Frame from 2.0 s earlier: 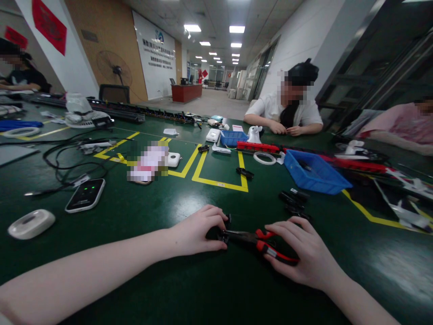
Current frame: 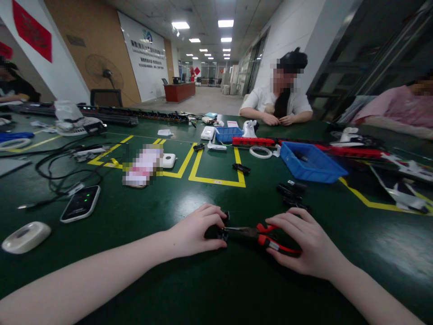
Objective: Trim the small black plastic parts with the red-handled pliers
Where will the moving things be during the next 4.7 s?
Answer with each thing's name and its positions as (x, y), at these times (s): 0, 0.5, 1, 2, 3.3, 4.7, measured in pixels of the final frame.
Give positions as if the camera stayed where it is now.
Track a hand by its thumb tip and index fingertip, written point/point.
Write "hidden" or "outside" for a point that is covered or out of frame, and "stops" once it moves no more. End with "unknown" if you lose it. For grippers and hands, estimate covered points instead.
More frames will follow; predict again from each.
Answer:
left hand: (223, 246)/(223, 233) (224, 248)/(223, 233) (224, 247)/(222, 233) (224, 247)/(224, 232) (224, 246)/(223, 233) (228, 249)/(234, 209)

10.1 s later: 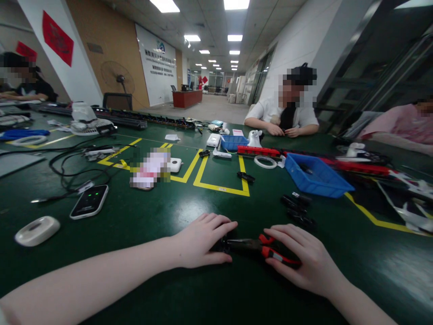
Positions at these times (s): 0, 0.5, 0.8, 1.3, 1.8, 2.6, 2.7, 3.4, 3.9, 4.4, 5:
small black plastic part: (221, 245) (220, 245) (220, 245) (220, 245) (221, 245) (221, 245) (221, 245) (221, 242) (222, 236) (225, 238) (224, 239)

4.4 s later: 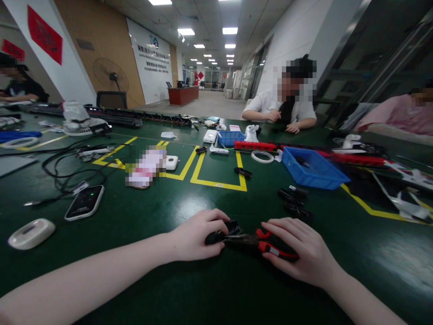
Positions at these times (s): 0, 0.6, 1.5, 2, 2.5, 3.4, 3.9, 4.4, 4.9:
right hand: (268, 247)/(261, 224) (268, 248)/(262, 224) (266, 249)/(261, 225) (268, 251)/(264, 227) (278, 246)/(264, 226) (283, 240)/(265, 226) (283, 243)/(265, 230) (281, 245)/(265, 234) (275, 246)/(261, 234)

